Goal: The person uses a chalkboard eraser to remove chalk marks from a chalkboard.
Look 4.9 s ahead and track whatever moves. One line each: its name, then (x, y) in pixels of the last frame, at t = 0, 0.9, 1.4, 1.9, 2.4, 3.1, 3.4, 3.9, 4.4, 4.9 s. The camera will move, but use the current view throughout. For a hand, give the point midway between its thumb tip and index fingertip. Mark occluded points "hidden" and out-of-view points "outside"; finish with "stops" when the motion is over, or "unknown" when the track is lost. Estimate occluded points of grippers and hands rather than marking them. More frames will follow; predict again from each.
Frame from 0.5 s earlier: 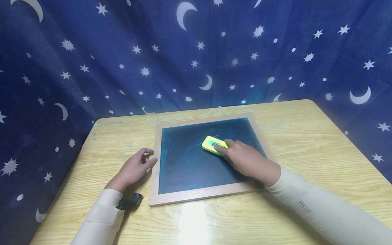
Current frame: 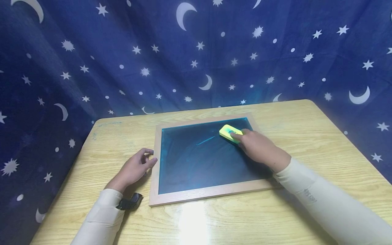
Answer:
yellow chalkboard eraser: (232, 134) (227, 134) (207, 148) (192, 169) (191, 168) (216, 140) (230, 134) (235, 133) (221, 140) (199, 158)
right hand: (237, 140) (233, 140) (214, 153) (202, 175) (201, 173) (221, 146) (234, 140) (240, 139) (227, 146) (208, 164)

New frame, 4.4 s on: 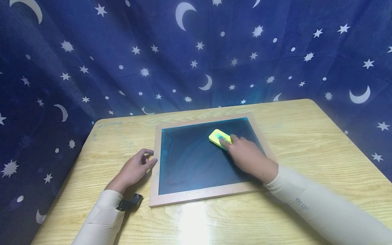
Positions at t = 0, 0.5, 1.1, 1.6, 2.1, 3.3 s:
yellow chalkboard eraser: (221, 140) (200, 158) (194, 165) (209, 154) (230, 149) (273, 129)
right hand: (227, 146) (208, 165) (204, 172) (218, 160) (236, 156) (276, 132)

